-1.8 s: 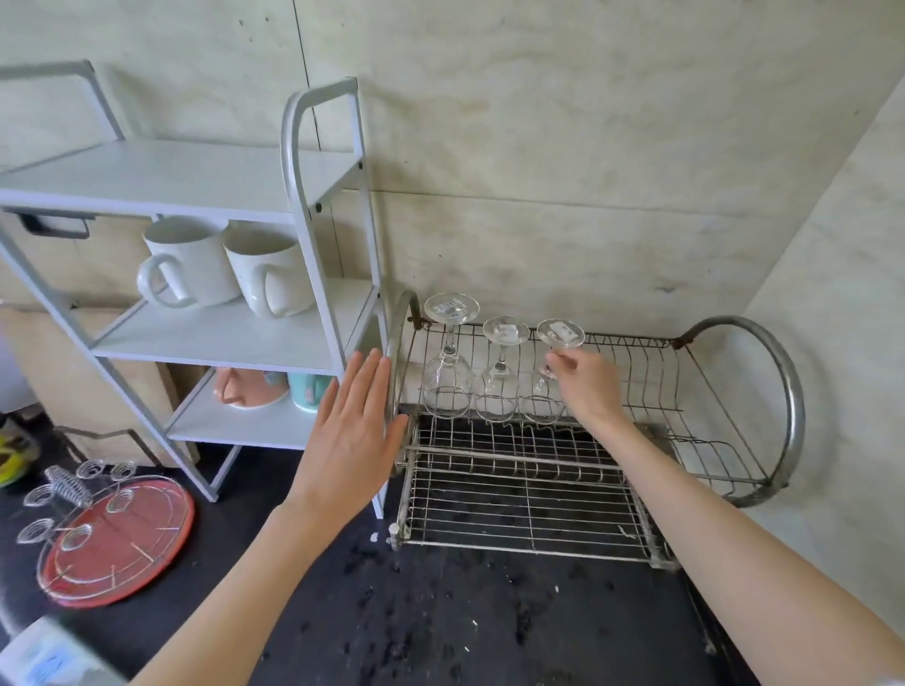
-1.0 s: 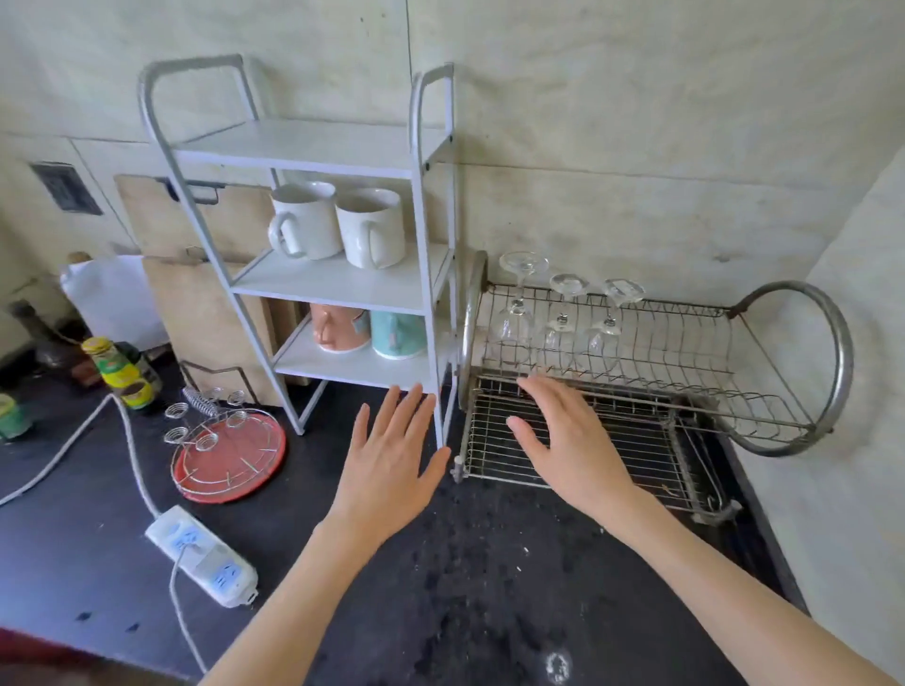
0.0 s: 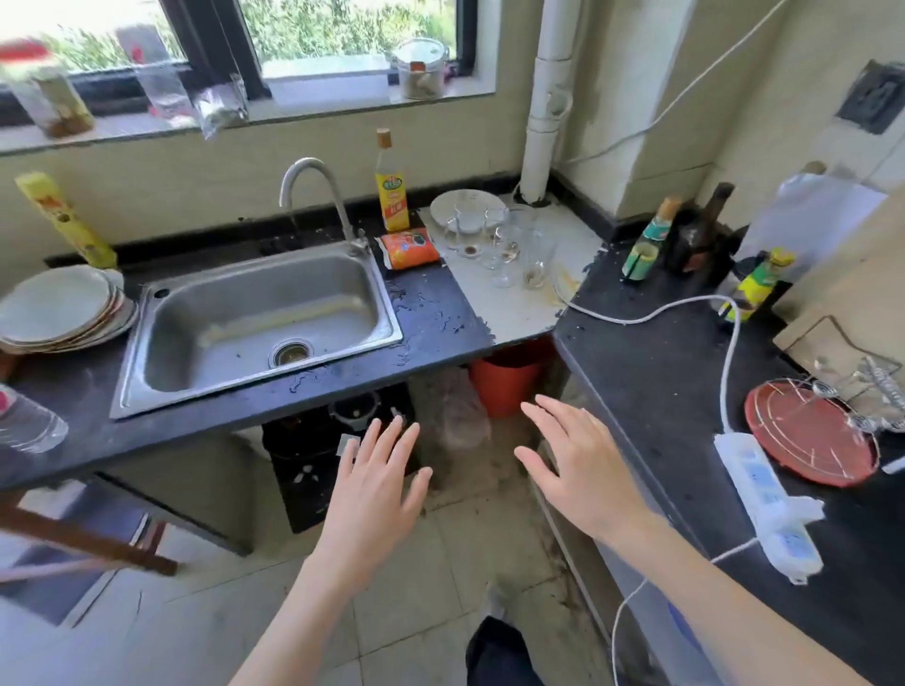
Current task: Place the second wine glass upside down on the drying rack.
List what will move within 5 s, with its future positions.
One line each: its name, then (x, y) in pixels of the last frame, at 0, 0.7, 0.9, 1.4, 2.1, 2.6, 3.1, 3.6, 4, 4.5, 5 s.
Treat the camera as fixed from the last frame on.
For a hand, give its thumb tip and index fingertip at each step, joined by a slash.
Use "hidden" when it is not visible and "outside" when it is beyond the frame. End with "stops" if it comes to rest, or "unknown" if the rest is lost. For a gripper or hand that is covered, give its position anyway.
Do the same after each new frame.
clear wine glass: (506, 259) (506, 259) (506, 259) (504, 259) (364, 254) (301, 288) (303, 295) (309, 305) (317, 314) stops
left hand: (428, 466)/(414, 425) (407, 280)/(400, 276) (404, 268)/(399, 254) (404, 247)/(402, 233) (379, 250)/(357, 226) (309, 267)/(289, 264) (308, 276)/(290, 271) (314, 284)/(297, 284) (320, 291)/(303, 292) (314, 288)/(317, 304) (314, 288)/(312, 305)
right hand: (521, 444)/(525, 414) (491, 261)/(497, 244) (484, 239)/(493, 218) (488, 247)/(506, 223) (352, 232)/(350, 211) (331, 235)/(341, 232) (349, 232)/(355, 235) (353, 270)/(356, 259) (356, 278)/(359, 265) (338, 262)/(343, 258) (319, 291)/(317, 305)

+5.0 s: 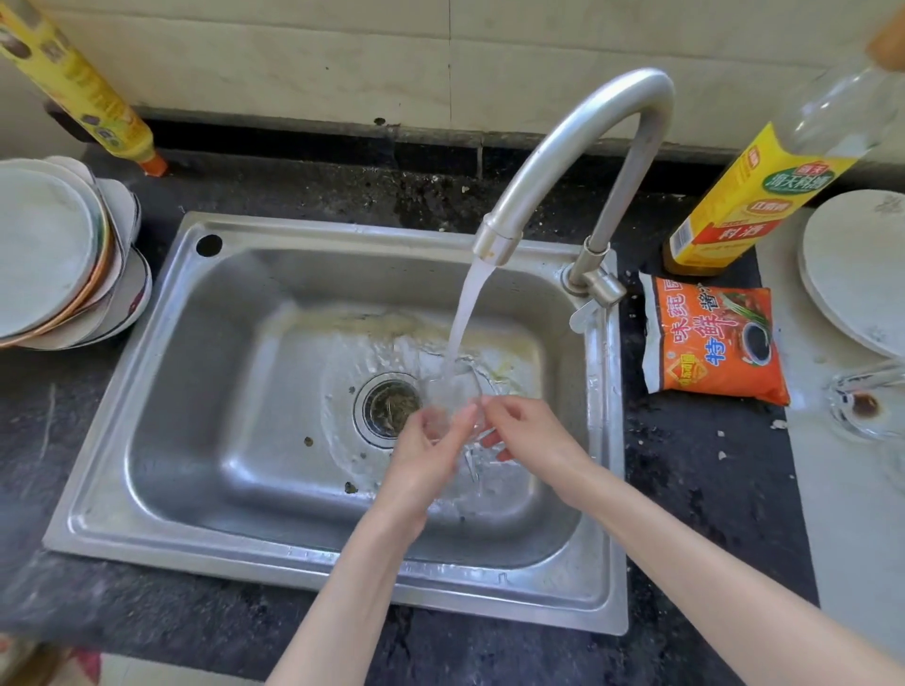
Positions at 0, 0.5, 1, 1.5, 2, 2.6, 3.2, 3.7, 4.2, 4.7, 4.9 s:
clear wine glass: (454, 407) (471, 398) (464, 399) (457, 365) (440, 341) (454, 381) (456, 387) (485, 394) (499, 404) (481, 394) (483, 396)
left hand: (475, 404)/(456, 410) (481, 400)/(455, 374) (484, 339)/(448, 338) (440, 276)/(436, 296) (459, 287)/(422, 288) (444, 313)/(451, 317) (440, 316)/(461, 326) (476, 423)/(493, 422) (482, 432)/(495, 431) (482, 415)/(473, 419) (483, 424)/(487, 422)
right hand: (482, 395)/(465, 413) (505, 358)/(451, 369) (485, 353)/(436, 404) (475, 309)/(427, 359) (447, 290)/(411, 327) (479, 319)/(420, 368) (478, 325)/(439, 388) (478, 324)/(454, 398) (486, 341)/(465, 406) (470, 332)/(447, 400) (475, 324)/(442, 364)

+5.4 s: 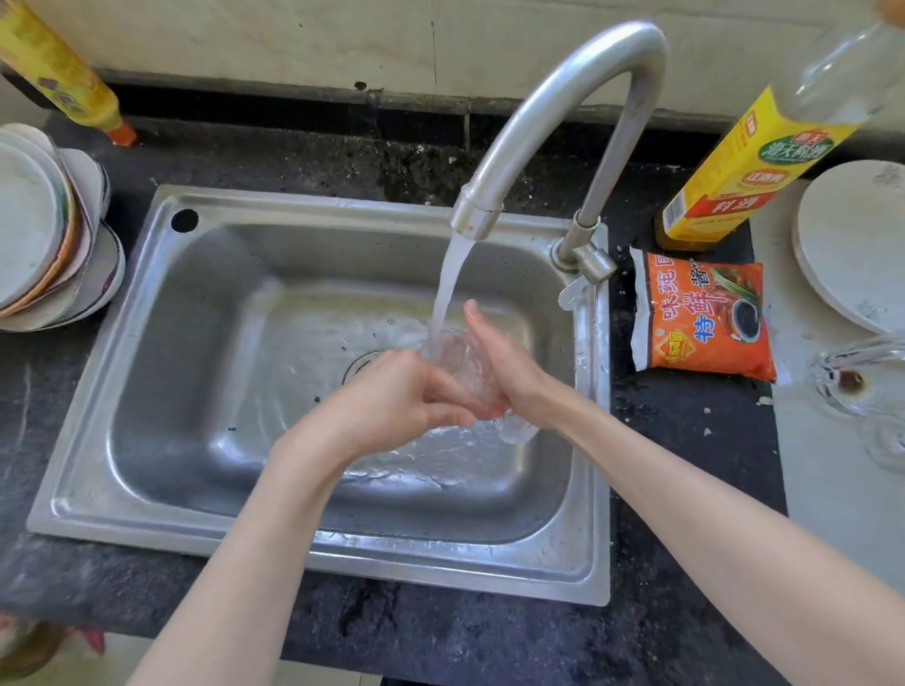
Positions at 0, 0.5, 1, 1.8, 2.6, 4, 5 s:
clear wine glass: (471, 371) (467, 362) (475, 370) (464, 367) (448, 387) (447, 364) (425, 364)
left hand: (476, 421)/(493, 413) (480, 385)/(459, 393) (483, 390)/(461, 404) (478, 400)/(466, 406) (465, 410)/(451, 427) (450, 334)/(426, 364) (384, 355)/(394, 373)
right hand: (470, 296)/(446, 345) (465, 293)/(450, 371) (463, 296)/(432, 359) (462, 296)/(426, 352) (444, 320)/(411, 384) (454, 296)/(406, 350) (425, 330)/(411, 340)

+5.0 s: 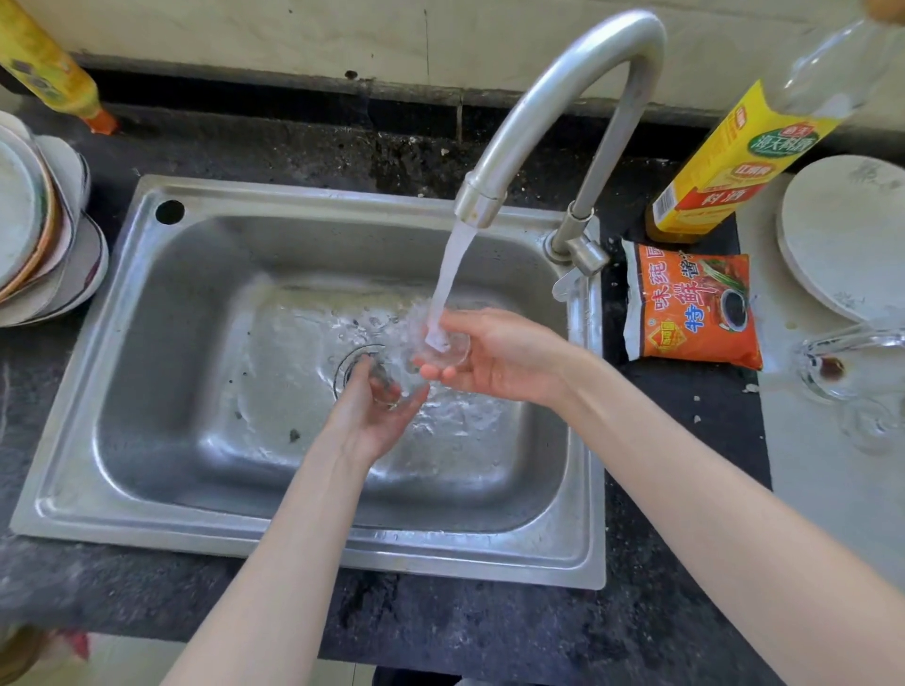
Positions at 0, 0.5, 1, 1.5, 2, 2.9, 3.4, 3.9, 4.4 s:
clear wine glass: (421, 356) (435, 333) (442, 335) (437, 340) (450, 337) (529, 385) (521, 381) (493, 446) outside
metal faucet handle: (577, 274) (577, 274) (577, 274) (574, 271) (591, 249) (621, 252) stops
left hand: (379, 348)/(389, 366) (442, 297)/(399, 270) (491, 342)/(440, 299) (479, 352)/(433, 311) (491, 351)/(444, 306) (561, 393)/(512, 298) (501, 412)/(457, 332) (490, 450)/(454, 358) (504, 504)/(539, 426)
right hand: (422, 322)/(409, 332) (482, 351)/(480, 357) (476, 351)/(473, 345) (556, 307)/(575, 262) (595, 239)/(602, 221) (500, 367)/(472, 371) (536, 302)/(528, 316) (493, 357)/(509, 399) (634, 527)/(630, 546)

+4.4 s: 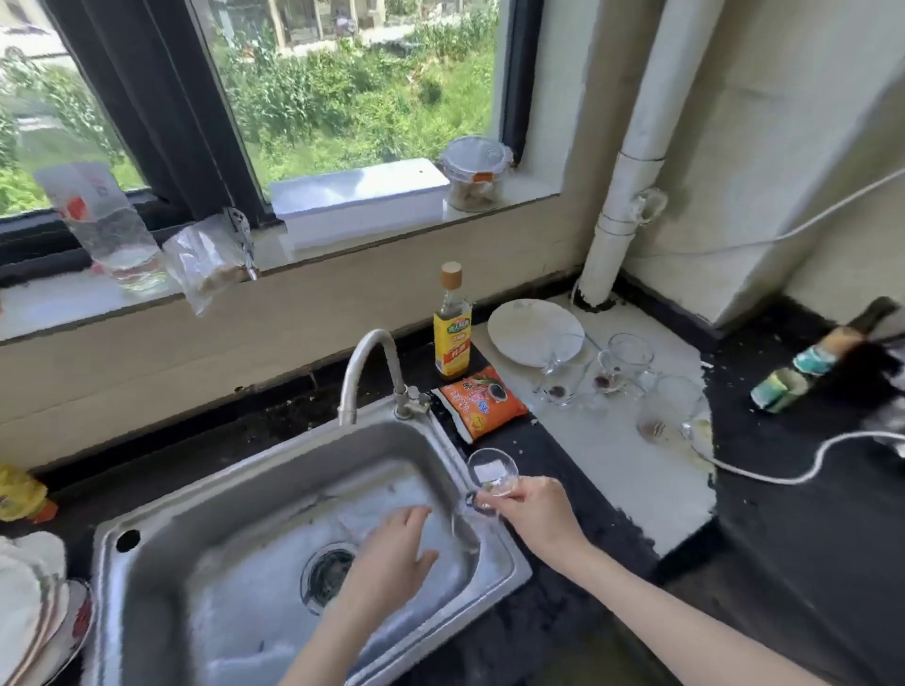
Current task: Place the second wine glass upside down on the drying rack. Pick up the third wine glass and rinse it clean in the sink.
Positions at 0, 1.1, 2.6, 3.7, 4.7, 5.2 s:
left hand: (437, 541)/(432, 494) outside unknown

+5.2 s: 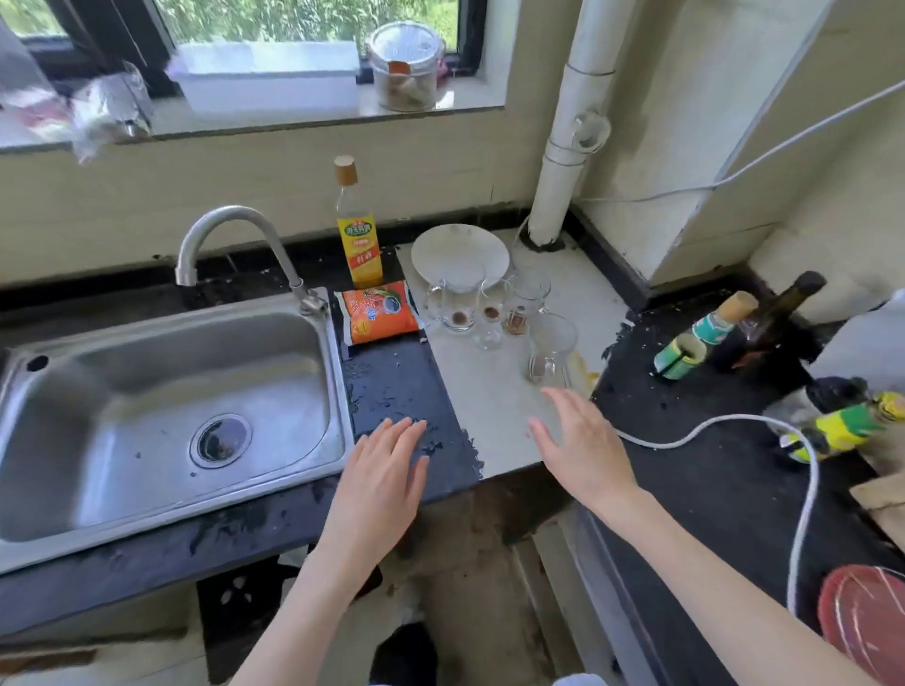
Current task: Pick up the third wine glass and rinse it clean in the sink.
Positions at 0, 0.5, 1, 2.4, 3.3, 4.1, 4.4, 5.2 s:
ribbed clear glass mug: (550, 351) (548, 346) (501, 364) (211, 388) (236, 389) (244, 394) (222, 365) (229, 363)
metal faucet handle: (317, 301) (317, 301) (317, 301) (306, 300) (304, 309) (284, 307) stops
left hand: (425, 456)/(419, 429) (435, 372)/(437, 347) (432, 398)/(432, 371) (225, 397)/(193, 369) (251, 385)/(225, 374) (251, 381)/(238, 381) (238, 375)/(210, 350) (240, 360)/(208, 350)
right hand: (532, 416)/(542, 385) (541, 360)/(542, 373) (516, 378)/(512, 391) (306, 296)/(317, 288) (302, 347)/(312, 327) (272, 363)/(263, 375) (252, 345)/(243, 352) (247, 345)/(237, 353)

